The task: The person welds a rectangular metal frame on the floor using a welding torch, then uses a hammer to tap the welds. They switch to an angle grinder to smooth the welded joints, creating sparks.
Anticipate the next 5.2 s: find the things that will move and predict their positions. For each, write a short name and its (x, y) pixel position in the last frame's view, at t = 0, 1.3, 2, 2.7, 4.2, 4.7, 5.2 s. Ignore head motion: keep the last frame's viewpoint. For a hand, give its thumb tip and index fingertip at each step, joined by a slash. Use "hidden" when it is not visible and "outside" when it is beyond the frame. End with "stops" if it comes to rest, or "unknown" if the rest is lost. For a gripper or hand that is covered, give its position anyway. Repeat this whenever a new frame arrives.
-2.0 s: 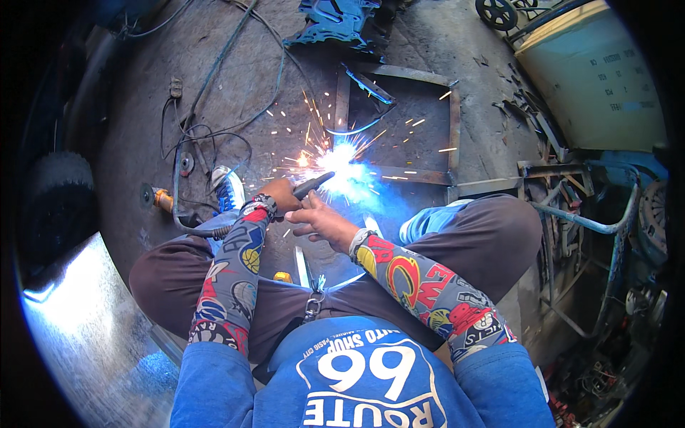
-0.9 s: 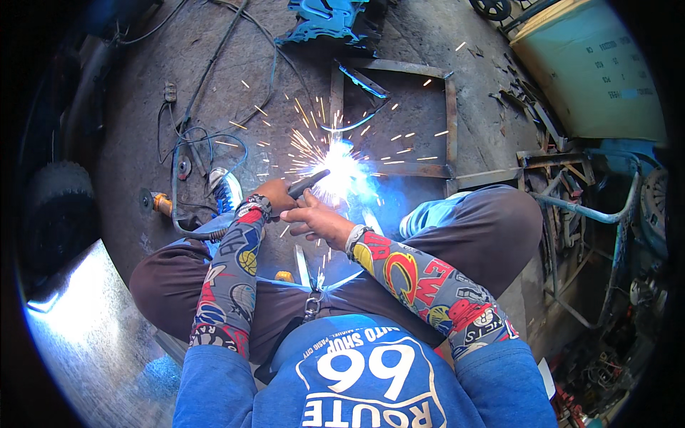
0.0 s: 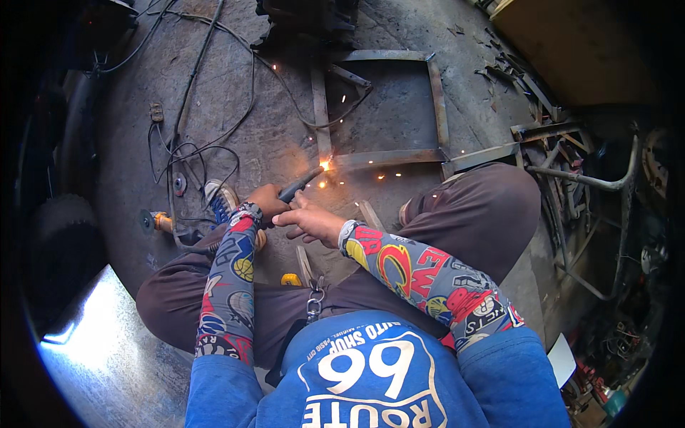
black welding torch: (295, 187) (294, 181) (293, 181) (292, 185) (192, 147) (126, 195) (112, 175)
left hand: (287, 210)/(284, 203) (287, 205)/(283, 200) (286, 205)/(280, 201) (284, 206)/(278, 200) (202, 163)/(199, 165) (99, 177)/(112, 175) (93, 156)/(108, 150)
right hand: (274, 220)/(296, 194) (273, 216)/(289, 192) (270, 215)/(289, 189) (272, 215)/(296, 187) (239, 230)/(241, 154) (334, 122)/(352, 120) (370, 90)/(365, 98)

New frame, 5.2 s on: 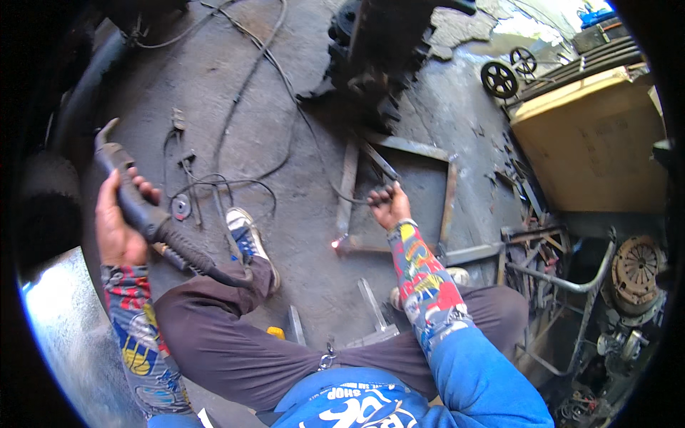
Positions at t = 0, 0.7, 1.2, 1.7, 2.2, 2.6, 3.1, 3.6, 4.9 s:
black welding torch: (134, 201) (117, 145) (160, 155) (187, 184) (196, 155) (197, 147) (163, 171) (160, 134) (126, 166)
metal ground clamp with cable: (380, 164) (374, 175) (362, 175) (366, 177) stops
left hand: (115, 168)/(134, 166) (128, 154)/(138, 152) (159, 150)/(174, 149) (184, 162)/(194, 166) (202, 148)/(202, 157) (211, 146)/(209, 149) (166, 149)/(170, 158) (169, 112)/(172, 122) (122, 154)/(132, 165)
right hand: (395, 182)/(388, 189) (406, 178)/(389, 184) (361, 180)/(365, 183) (330, 200)/(328, 210) (377, 193)/(366, 199) (400, 187)/(392, 195) (339, 194)/(334, 200) (485, 387)/(479, 364) (411, 308)/(411, 303)

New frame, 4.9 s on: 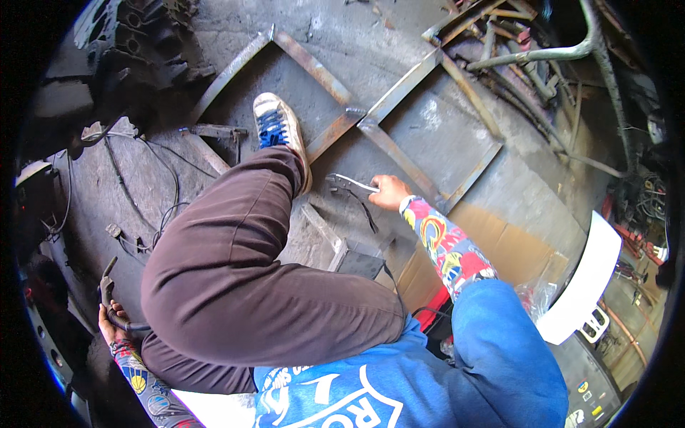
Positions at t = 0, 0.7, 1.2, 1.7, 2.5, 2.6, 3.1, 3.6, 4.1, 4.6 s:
black welding torch: (108, 303) (113, 242) (129, 246) (112, 242) (115, 266) (110, 268) (125, 263) (130, 272) (122, 279) (122, 258)
metal ground clamp with cable: (217, 132) (217, 132) (217, 132) (217, 132) (217, 132) (217, 132) (244, 106) (248, 107) (215, 118) (224, 153)
silver locking pliers: (351, 185) hidden hidden hidden outside outside outside hidden hidden hidden
left hand: (100, 301)/(110, 298) (96, 248)/(105, 251) (105, 256)/(112, 253) (103, 258)/(111, 254) (101, 287)/(106, 283) (99, 292)/(103, 289) (104, 289)/(108, 284) (102, 287)/(108, 282) (100, 300)/(104, 292) (107, 289)/(110, 285)

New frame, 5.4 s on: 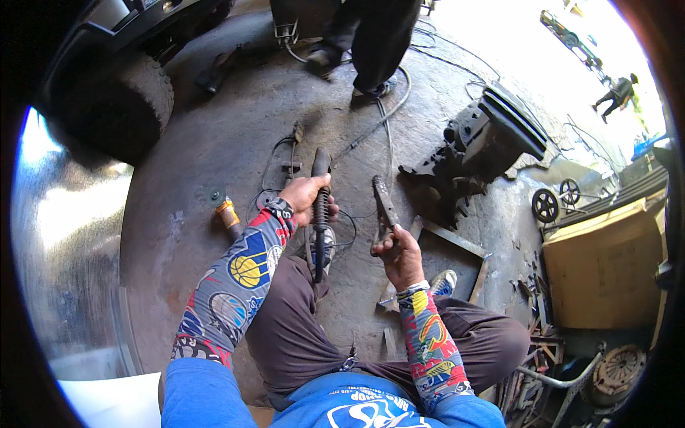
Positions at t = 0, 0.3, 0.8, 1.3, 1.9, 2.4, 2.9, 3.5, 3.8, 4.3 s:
black welding torch: (320, 182) (334, 171) (384, 133) (305, 98) (280, 102) stops
metal ground clamp with cable: (385, 205) (345, 205) (376, 161) (335, 70) (319, 83) stops
yellow angle grinder: (228, 215) (228, 215) (228, 215) (228, 221) (233, 205) (488, 176) (638, 306) (561, 264) (560, 226) (560, 229)
left hand: (328, 174)/(330, 187) (339, 168)/(341, 165) (224, 228)/(222, 230) (245, 234)/(228, 237) (244, 217)/(247, 221) (431, 267)/(413, 169) (282, 222)/(272, 221) (287, 199)/(283, 207) stops
right hand: (399, 226)/(389, 231) (330, 204)/(322, 205) (363, 131)/(362, 135) (340, 43)/(339, 44) (368, 210)/(369, 201) (546, 163)/(476, 120) unknown

